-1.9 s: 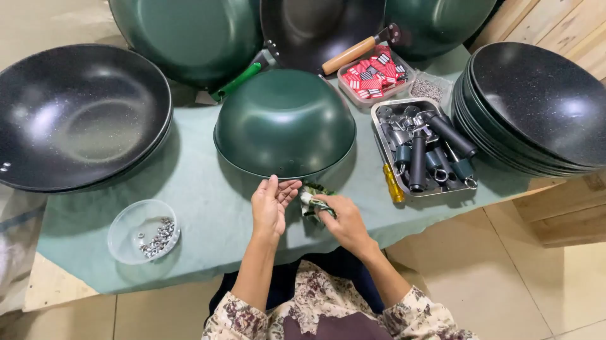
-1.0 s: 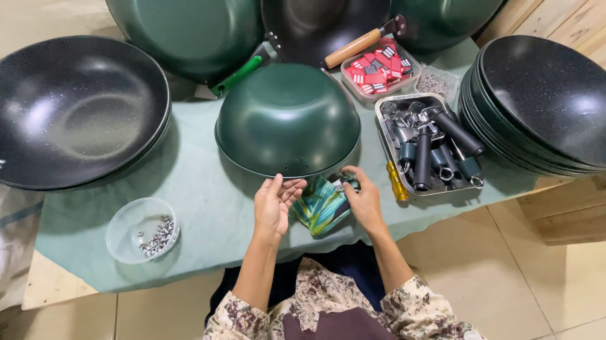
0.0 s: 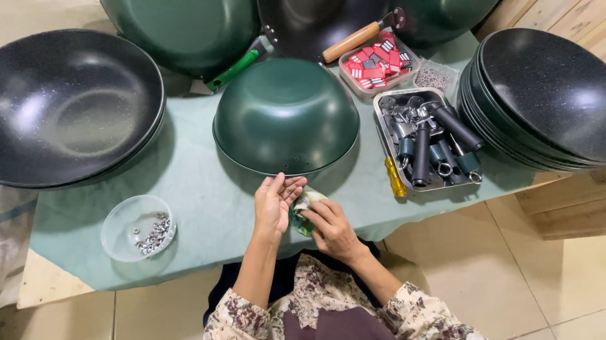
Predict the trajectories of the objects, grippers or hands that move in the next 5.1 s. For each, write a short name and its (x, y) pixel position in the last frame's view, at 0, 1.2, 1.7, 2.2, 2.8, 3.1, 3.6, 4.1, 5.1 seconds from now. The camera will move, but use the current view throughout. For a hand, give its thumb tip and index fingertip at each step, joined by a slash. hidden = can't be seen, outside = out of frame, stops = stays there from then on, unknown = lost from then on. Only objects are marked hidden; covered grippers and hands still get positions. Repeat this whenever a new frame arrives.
dark green wok without handle: (286, 117) (287, 120) (288, 125) (288, 126) (298, 126) stops
green patterned cloth: (305, 212) (302, 197) (302, 200) (305, 199) stops
chrome handle bracket: hidden hidden hidden hidden hidden hidden hidden (407, 111) (322, 122)
left hand: (281, 174)/(286, 174) (285, 176)/(289, 188) (285, 180)/(291, 193) (283, 182)/(289, 196) (303, 180)/(309, 185) (379, 153)/(382, 151) (400, 131)/(404, 114) (394, 127)/(394, 116) (313, 120)/(311, 121)
right hand: (316, 221)/(301, 212) (313, 192)/(314, 188) (311, 192)/(315, 184) (315, 193)/(324, 186) (354, 179)/(353, 173) (426, 151)/(425, 144) (423, 123)/(417, 117) (412, 125)/(409, 119) (330, 117)/(322, 118)

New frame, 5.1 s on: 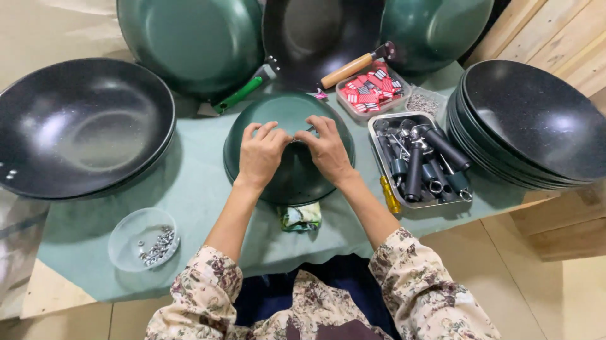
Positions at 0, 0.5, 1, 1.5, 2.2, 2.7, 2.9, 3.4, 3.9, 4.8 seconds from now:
chrome handle bracket: (294, 138) (287, 129) (247, 141) stops
clear round plastic tub of screws: (144, 240) (144, 240) (144, 240) (145, 227) (160, 234) (161, 237) (160, 237) (161, 237) (167, 234) (172, 231)
left hand: (288, 137)/(286, 139) (275, 142)/(281, 137) (222, 172)/(227, 163) (142, 240)/(123, 235) (163, 257)/(135, 236) (165, 260)/(136, 239) (163, 262)/(131, 241) (161, 263)/(133, 241) (164, 261)/(138, 239) (170, 259)/(142, 241)
right hand: (304, 134)/(296, 135) (299, 136)/(287, 134) (262, 156)/(247, 156) (175, 228)/(162, 233) (173, 244)/(162, 227) (175, 252)/(163, 236) (170, 259)/(155, 242) (173, 255)/(157, 245) (168, 247)/(162, 247) (173, 242)/(167, 245)

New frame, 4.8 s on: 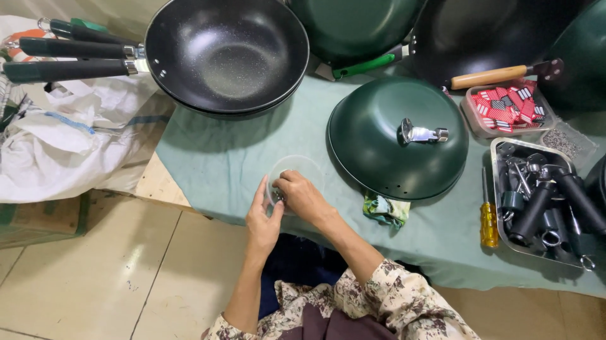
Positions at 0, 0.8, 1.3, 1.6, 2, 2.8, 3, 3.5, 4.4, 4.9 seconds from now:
handful of small silver screws: hidden (288, 162) (294, 174) (300, 175) (304, 176) (314, 180) (313, 179) (323, 170) hidden hidden
left hand: (281, 204)/(266, 178) (277, 196)/(260, 176) (275, 192)/(259, 173) (276, 185)/(260, 169) (264, 176)/(260, 159) (310, 183)/(310, 178) (309, 181)/(309, 174) (284, 179)/(281, 170) (271, 182)/(261, 159) (270, 192)/(268, 169)
right hand: (283, 190)/(278, 190) (291, 160)/(285, 153) (314, 149)/(284, 153) (310, 157)/(290, 154) (311, 162)/(293, 154) (325, 157)/(299, 155) (326, 157)/(299, 155) (335, 153)/(316, 150) (320, 164)/(313, 159) (296, 183)/(296, 190)

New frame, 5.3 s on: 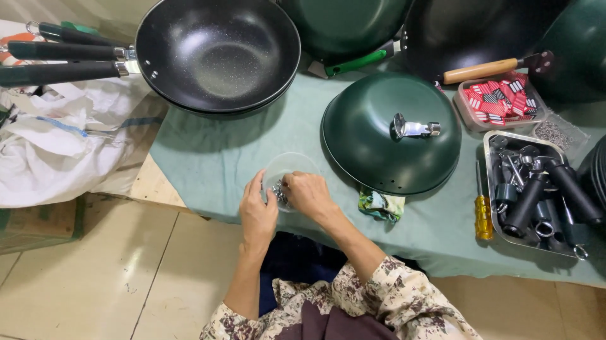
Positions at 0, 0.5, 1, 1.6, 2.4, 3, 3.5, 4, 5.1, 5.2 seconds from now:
clear round plastic tub of screws: (291, 180) (290, 182) (292, 182) (290, 183) (290, 184) (290, 184) (293, 183) (290, 184) (257, 174) (269, 179)
left hand: (267, 192)/(263, 170) (267, 192)/(262, 170) (269, 192)/(264, 170) (269, 192)/(263, 171) (268, 193)/(262, 171) (269, 193)/(263, 172) (271, 193)/(265, 171) (268, 194)/(260, 173) (222, 172)/(208, 156) (249, 169)/(244, 155)
right hand: (286, 189)/(287, 186) (297, 165)/(292, 161) (289, 189)/(291, 189) (281, 184)/(288, 183) (313, 146)/(281, 159) (316, 146)/(282, 157) (287, 187)/(294, 187) (283, 191)/(288, 192) (380, 191)/(382, 193) (399, 196)/(401, 198)

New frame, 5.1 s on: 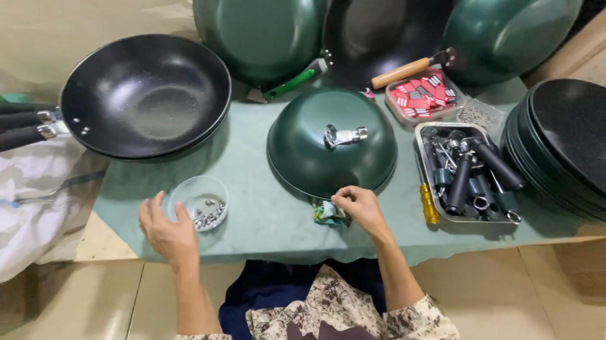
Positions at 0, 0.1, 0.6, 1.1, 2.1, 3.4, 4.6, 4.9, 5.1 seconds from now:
dark green wok without handle: (331, 144) (331, 144) (331, 144) (331, 144) (351, 136) (365, 140) (363, 132) stops
green patterned cloth: (329, 212) (329, 212) (329, 212) (329, 212) (329, 212) (329, 212) (418, 183) (436, 159) (433, 159)
chrome handle bracket: (346, 136) (346, 136) (346, 136) (346, 136) (385, 133) (374, 192) (356, 182) stops
clear round plastic tub of screws: (200, 204) (215, 200) stops
handful of small silver screws: hidden hidden (370, 198) hidden hidden (412, 208) stops
left hand: (179, 208)/(162, 194) (202, 201)/(194, 188) (355, 203)/(364, 190) (373, 211)/(381, 194) (336, 193)/(333, 189) (356, 185)/(359, 192) (341, 173)/(344, 181) stops
right hand: (334, 200)/(336, 201) (352, 201)/(356, 203) (365, 199)/(367, 197) (377, 201)/(374, 195) (375, 152)/(376, 143) (352, 219)/(360, 200) (436, 172)/(442, 161) (456, 162)/(468, 153) (432, 163)/(437, 153)

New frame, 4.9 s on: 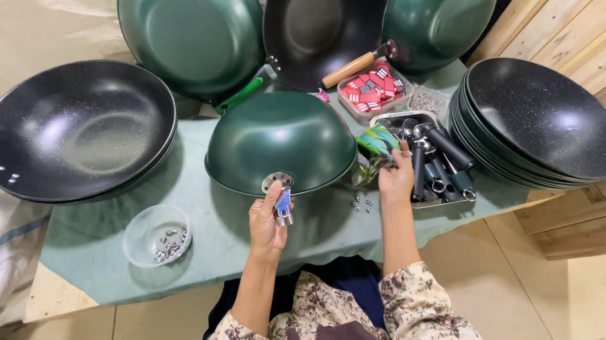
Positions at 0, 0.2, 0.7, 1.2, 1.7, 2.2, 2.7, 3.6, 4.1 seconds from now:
green patterned cloth: (375, 151) (372, 151) (369, 145) (362, 143) (370, 151) stops
chrome handle bracket: (281, 197) (283, 200) (288, 202) (289, 203) (298, 207) (304, 210) (308, 206) stops
left hand: (279, 184)/(283, 191) (280, 186)/(285, 194) (284, 189)/(289, 199) (286, 190)/(289, 200) (295, 194)/(297, 197) (306, 195)/(304, 197) (299, 193)/(304, 198) (303, 190)/(305, 189) (305, 195)/(303, 192)
right hand: (394, 150)/(403, 140) (373, 155)/(376, 144) (363, 170)/(370, 154) (364, 151)/(364, 150) (359, 177)/(358, 178) (308, 214)/(310, 231) (310, 211)/(313, 227) (314, 207)/(320, 224) (312, 206)/(316, 222)

